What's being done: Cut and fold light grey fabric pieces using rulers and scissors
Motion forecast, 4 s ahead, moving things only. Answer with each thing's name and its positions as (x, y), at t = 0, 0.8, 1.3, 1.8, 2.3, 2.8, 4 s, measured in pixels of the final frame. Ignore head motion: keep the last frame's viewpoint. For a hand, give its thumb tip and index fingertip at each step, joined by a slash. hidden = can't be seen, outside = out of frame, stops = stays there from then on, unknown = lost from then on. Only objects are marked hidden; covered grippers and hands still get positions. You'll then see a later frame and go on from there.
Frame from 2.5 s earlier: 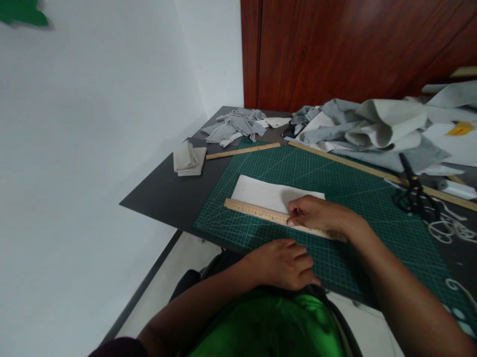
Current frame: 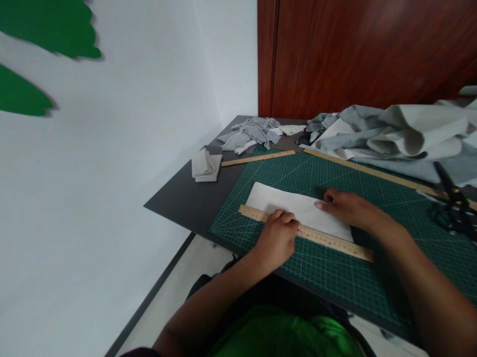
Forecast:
left hand: (298, 230)/(298, 236) (297, 229)/(302, 234) (297, 228)/(303, 228) (298, 228)/(303, 231) (300, 232)/(299, 236) (299, 234)/(300, 237) (307, 240)/(302, 232)
right hand: (318, 204)/(325, 206) (319, 205)/(325, 206) (310, 231)/(316, 227) (313, 240)/(318, 234) (313, 241)/(319, 237) (313, 242)/(318, 237) (317, 246)/(320, 240)

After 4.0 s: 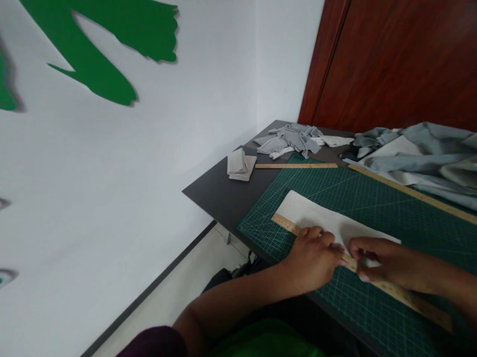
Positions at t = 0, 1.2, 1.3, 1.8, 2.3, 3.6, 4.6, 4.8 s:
short wooden ruler: (344, 260) (336, 257) (336, 256) (337, 256) hidden (336, 255) (332, 248) (330, 247)
left hand: (346, 263)/(339, 253) (340, 264)/(328, 223) stops
right hand: (358, 273)/(361, 267) (349, 263)/(358, 266) (353, 249)/(362, 255) (368, 234)/(383, 243) (368, 231)/(389, 242) (362, 231)/(375, 240) (330, 258)/(342, 257) (330, 258)/(342, 257)

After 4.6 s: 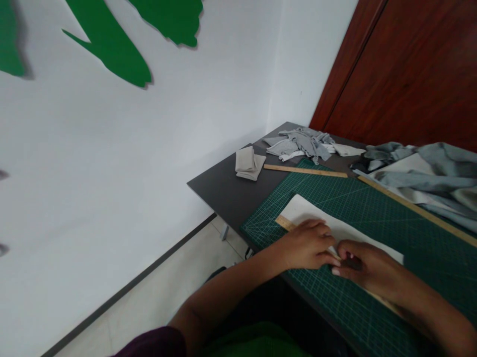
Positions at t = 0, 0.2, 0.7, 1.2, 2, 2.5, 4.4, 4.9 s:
pink tailor's chalk: hidden hidden hidden hidden (362, 251) (362, 252) (311, 253) (273, 210)
left hand: (340, 265)/(332, 249) (334, 260)/(330, 259) (331, 258)/(329, 257) (330, 253)/(335, 258) (331, 256)/(337, 256) (333, 251)/(336, 257) (325, 271)/(325, 252) (323, 249)/(336, 239)
right hand: (333, 267)/(345, 268) (333, 267)/(346, 267) (332, 267)/(345, 267) (345, 261)/(347, 262) (346, 260)/(345, 259) (346, 261)/(346, 261) (309, 255)/(303, 250) (273, 213)/(272, 220)

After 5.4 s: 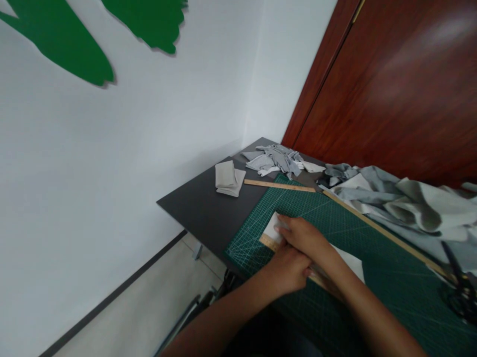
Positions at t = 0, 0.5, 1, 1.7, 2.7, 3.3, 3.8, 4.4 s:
short wooden ruler: (309, 272) (310, 273) (312, 274) (311, 274) (316, 271) (320, 271) (322, 279) (318, 273)
light grey fabric rectangle: (329, 251) (340, 258) (344, 260) (339, 259) (318, 245) stops
pink tailor's chalk: hidden hidden hidden hidden (357, 247) (355, 258) (361, 260) (373, 263)
left hand: (312, 271)/(317, 260) (313, 272)/(317, 263) (315, 272)/(318, 259) (314, 270)/(316, 262) (309, 263)/(310, 268) (312, 264)/(311, 270) (309, 271)/(307, 275) (312, 268)/(307, 270)
right hand: (279, 228)/(277, 218) (277, 227)/(278, 213) (276, 228)/(279, 215) (275, 228)/(269, 221) (360, 245)/(352, 247) (357, 259)/(348, 257) (365, 262)/(355, 262) (377, 262)/(369, 263)

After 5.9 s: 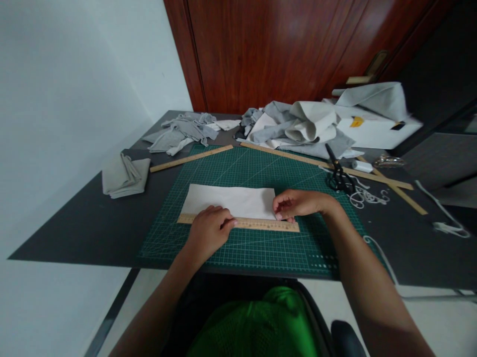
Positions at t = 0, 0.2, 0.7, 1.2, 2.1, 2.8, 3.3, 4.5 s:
pink tailor's chalk: (277, 213) (276, 213) (277, 212) (274, 211) (292, 162) (291, 161) (286, 158) (278, 182)
right hand: (277, 222)/(279, 219) (276, 222)/(279, 222) (277, 220)/(283, 220) (274, 219)/(279, 219) (292, 163)/(287, 164) (291, 163)/(286, 161) (286, 160)/(282, 158) (277, 174)/(278, 185)

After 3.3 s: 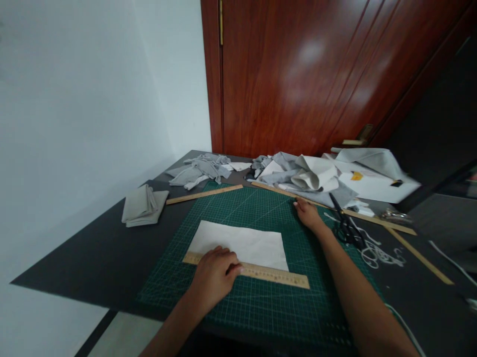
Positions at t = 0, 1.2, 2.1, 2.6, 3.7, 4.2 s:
pink tailor's chalk: (295, 201) (288, 226) (285, 231) (284, 232) (289, 256) (289, 262)
right hand: (294, 203)/(291, 201) (288, 219)/(288, 229) (284, 227)/(284, 232) (284, 231)/(283, 235) (292, 264)/(291, 256) (289, 269)/(291, 264)

